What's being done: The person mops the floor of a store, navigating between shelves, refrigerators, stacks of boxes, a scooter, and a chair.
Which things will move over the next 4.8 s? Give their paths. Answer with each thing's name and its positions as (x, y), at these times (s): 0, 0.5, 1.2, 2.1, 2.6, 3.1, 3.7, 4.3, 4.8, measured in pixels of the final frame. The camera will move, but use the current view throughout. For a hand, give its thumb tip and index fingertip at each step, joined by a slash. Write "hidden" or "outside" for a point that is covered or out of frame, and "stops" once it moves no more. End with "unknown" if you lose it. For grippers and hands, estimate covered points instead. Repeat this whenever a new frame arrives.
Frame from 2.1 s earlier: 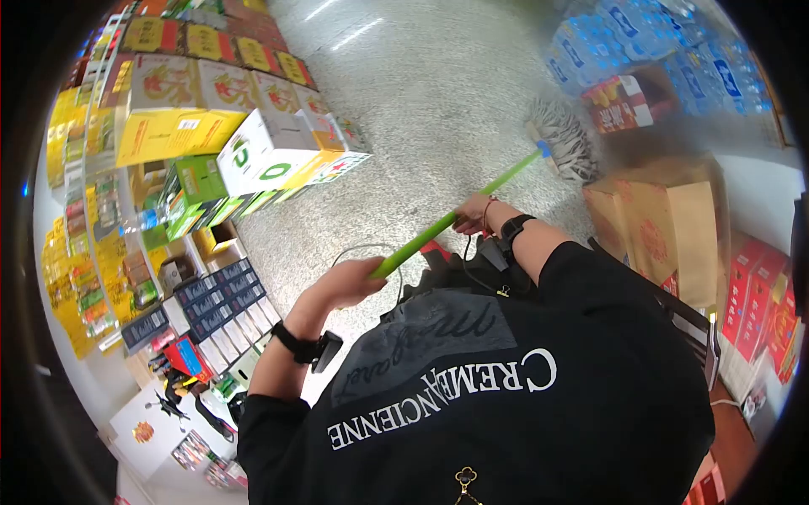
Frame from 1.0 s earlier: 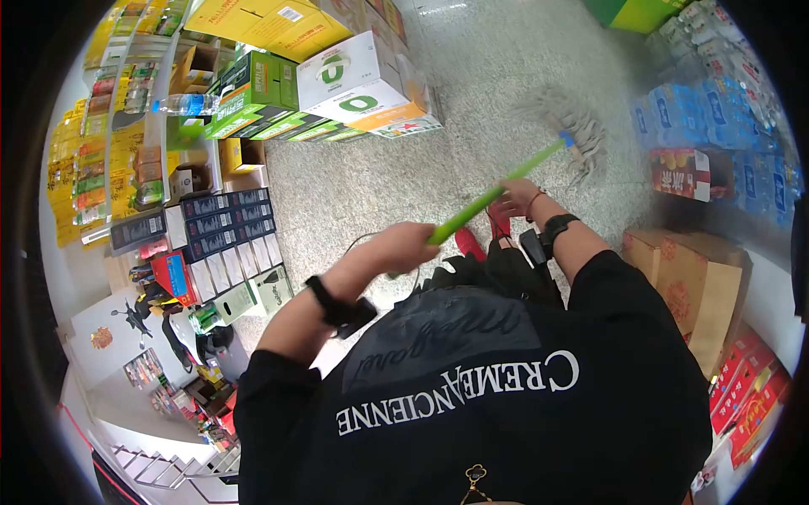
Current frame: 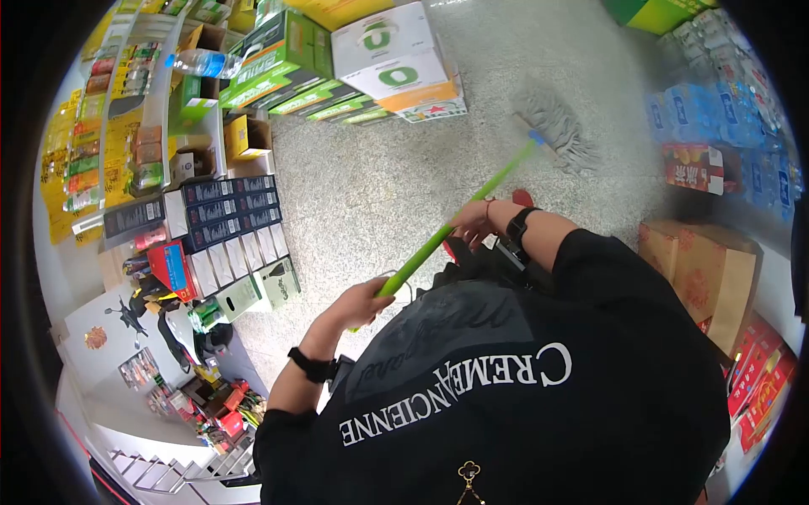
string mop with green handle: (478, 197) (425, 208) (466, 137) (341, 265) (424, 230) (382, 255) (287, 298) (366, 309) (395, 331)
left hand: (394, 299)/(395, 288) (353, 309)/(355, 300) (419, 210)/(417, 208) (262, 340)/(264, 329) (360, 287)/(361, 279) (307, 302)/(312, 295) (229, 349)/(232, 340) (302, 335)/(305, 327) (326, 349)/(329, 343)
right hand: (447, 225)/(450, 235) (408, 242)/(409, 246) (456, 153)/(461, 161) (323, 278)/(333, 289) (423, 231)/(425, 235) (370, 259)/(372, 261) (272, 311)/(276, 307) (372, 301)/(372, 301) (400, 316)/(399, 319)

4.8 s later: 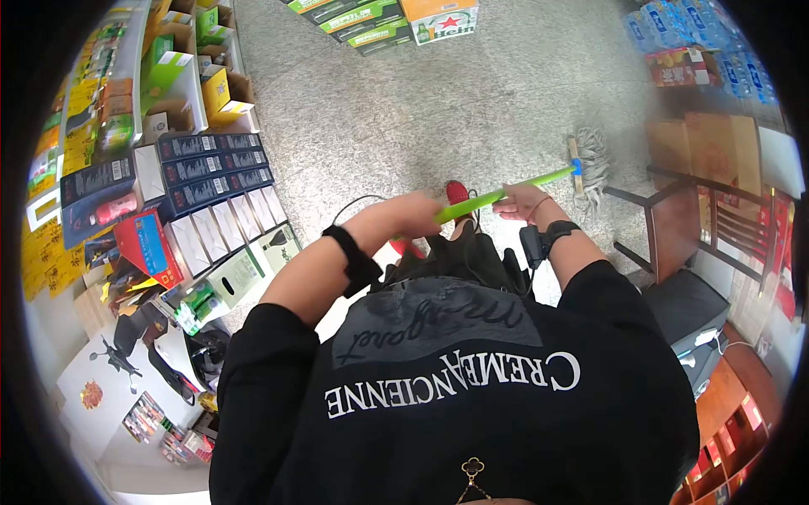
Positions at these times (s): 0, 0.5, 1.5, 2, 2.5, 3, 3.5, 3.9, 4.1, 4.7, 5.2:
string mop with green handle: (521, 187) (377, 251) (436, 188) (325, 282) (273, 347) (283, 327) (298, 299) (257, 209) (238, 188) (250, 226) (269, 215)
left hand: (437, 231)/(434, 226) (287, 349)/(291, 333) (385, 269)/(383, 264) (304, 381)/(310, 378) (277, 400)/(284, 397) (330, 316)/(333, 320) (371, 277)/(369, 286) (321, 207)/(327, 212) (292, 188)/(294, 190) (309, 234)/(313, 239) (335, 222)/(338, 225)
right hand: (504, 186)/(498, 195) (344, 266)/(355, 281) (435, 186)/(436, 189) (332, 289)/(340, 289) (289, 347)/(299, 340) (323, 363)/(323, 343) (363, 387)/(364, 350) (296, 288)/(299, 256) (258, 255)/(263, 229) (290, 315)/(296, 277) (305, 307)/(307, 273)

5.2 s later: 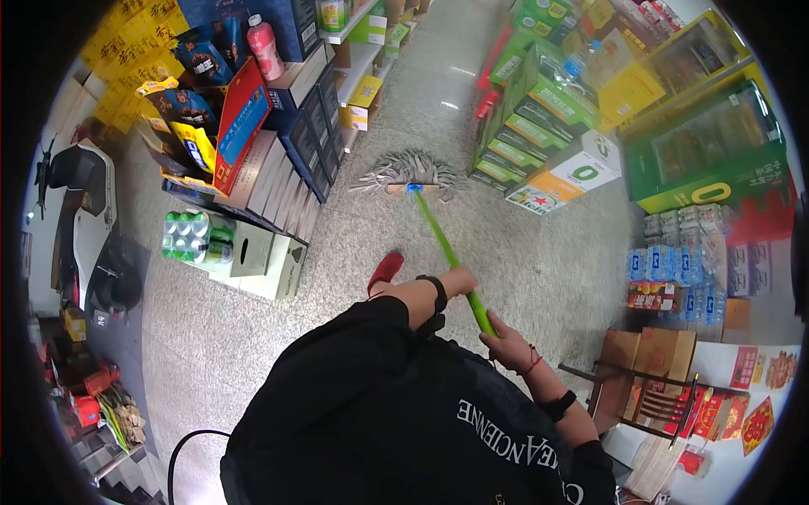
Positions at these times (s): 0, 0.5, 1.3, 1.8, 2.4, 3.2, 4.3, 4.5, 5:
string mop with green handle: (444, 242) (435, 121) (471, 164) (463, 102) (462, 66) (474, 90) (476, 67) (477, 75) (464, 41)
left hand: (469, 288)/(465, 292) (453, 159)/(446, 164) (508, 220)/(491, 225) (486, 148)/(473, 153) (481, 107)/(468, 110) (505, 134)/(492, 142) (499, 98)/(487, 106) (500, 107)/(487, 115) (481, 71)/(471, 76)
right hand: (482, 337)/(489, 312) (455, 170)/(463, 161) (522, 244)/(523, 229) (492, 152)/(497, 144) (481, 100)/(487, 99) (515, 131)/(516, 130) (511, 97)/(512, 99) (519, 106)/(520, 106) (486, 53)/(489, 55)

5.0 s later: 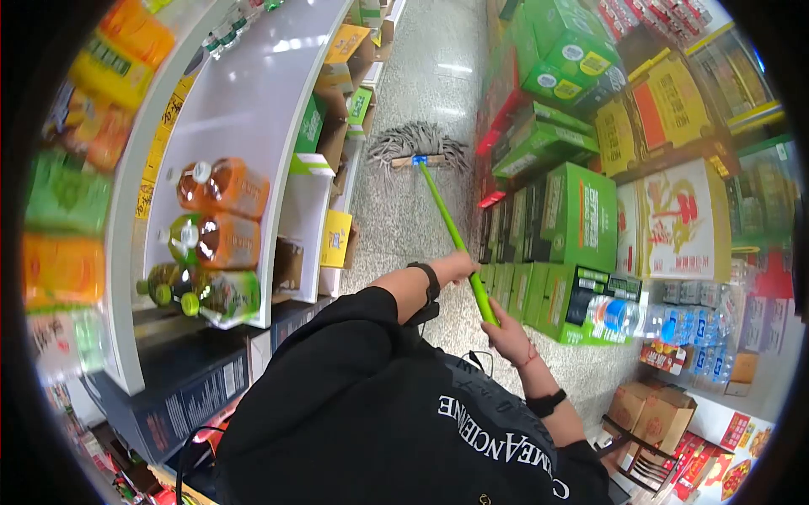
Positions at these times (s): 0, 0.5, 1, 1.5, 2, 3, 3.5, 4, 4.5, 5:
string mop with green handle: (451, 225) (448, 165) (477, 269) (471, 146) (473, 137) (450, 274) (438, 259) (485, 405) (462, 408) (440, 410)
left hand: (480, 269)/(467, 273) (478, 216)/(463, 219) (512, 339)/(497, 341) (499, 205)/(484, 204) (495, 194)/(477, 173) (488, 315)/(469, 297) (473, 303)/(454, 278) (519, 413)/(510, 405) (503, 415)/(487, 408) (470, 418)/(454, 399)
right hand: (484, 325)/(491, 300) (474, 247)/(479, 229) (520, 390)/(528, 363) (492, 222)/(500, 206) (492, 208)/(500, 192) (496, 381)/(502, 352) (475, 359)/(481, 327) (544, 480)/(544, 456) (518, 482)/(522, 460) (483, 478)/(486, 454)

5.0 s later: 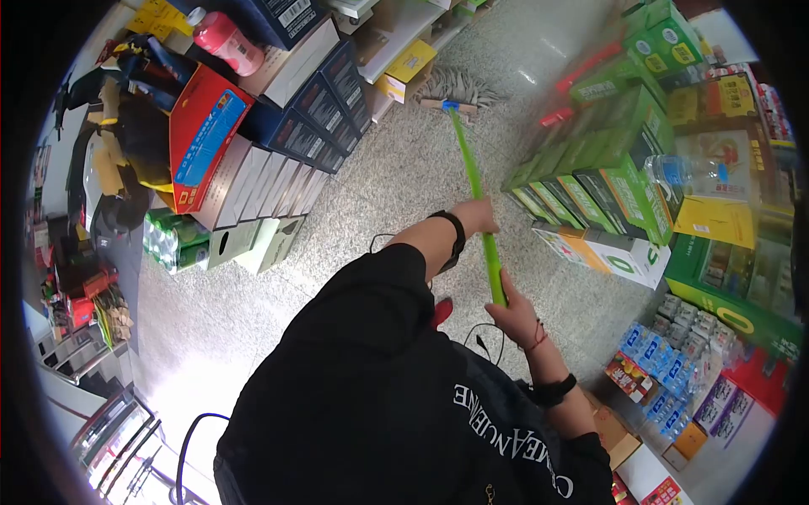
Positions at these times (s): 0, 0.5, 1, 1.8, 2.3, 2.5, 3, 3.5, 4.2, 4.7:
string mop with green handle: (475, 183) (471, 345) (436, 341) (415, 404) (372, 430) (314, 419) (236, 392) (251, 393) (158, 367) (154, 362)
left hand: (493, 229)/(482, 202) (512, 379)/(491, 365) (483, 364)/(468, 355) (467, 415)/(456, 406) (421, 415)/(418, 409) (352, 403)/(352, 395) (265, 374)/(261, 368) (285, 382)/(298, 382) (174, 359)/(176, 353) (166, 357)/(176, 349)
right hand: (489, 306)/(505, 271) (526, 450)/(530, 420) (491, 441)/(496, 414) (499, 480)/(491, 455) (461, 486)/(439, 468) (389, 469)/(368, 451) (280, 435)/(262, 417) (309, 450)/(287, 424) (176, 394)/(167, 377) (162, 394)/(158, 375)

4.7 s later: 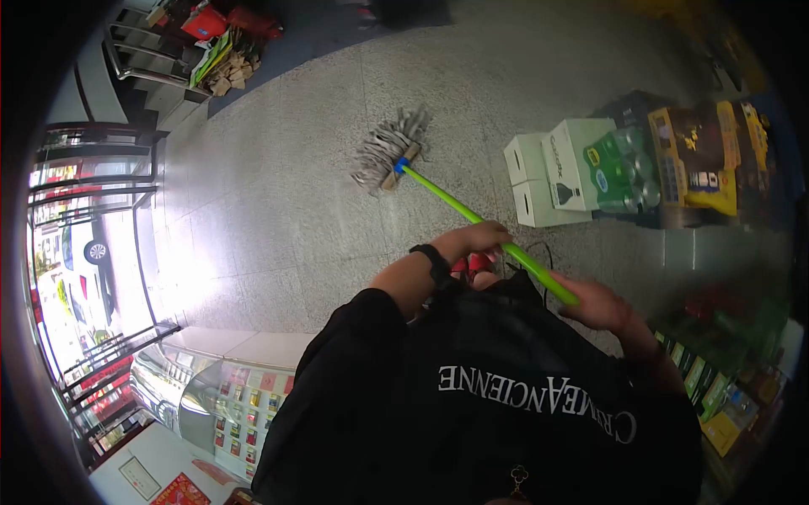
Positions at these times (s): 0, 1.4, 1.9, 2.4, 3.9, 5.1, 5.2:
string mop with green handle: (471, 216) (318, 87) (351, 132) (317, 62) (370, 39) (377, 74) (401, 54)
left hand: (513, 238)/(509, 237) (358, 104)/(357, 119) (387, 161)/(382, 177) (341, 83)/(339, 90) (376, 72)/(379, 76) (364, 122)/(363, 130) (399, 104)/(395, 111)
right hand: (563, 313)/(551, 273) (345, 111)/(347, 92) (372, 235)/(389, 200) (300, 109)/(320, 89) (325, 91)/(352, 83) (296, 143)/(329, 136) (325, 98)/(360, 92)

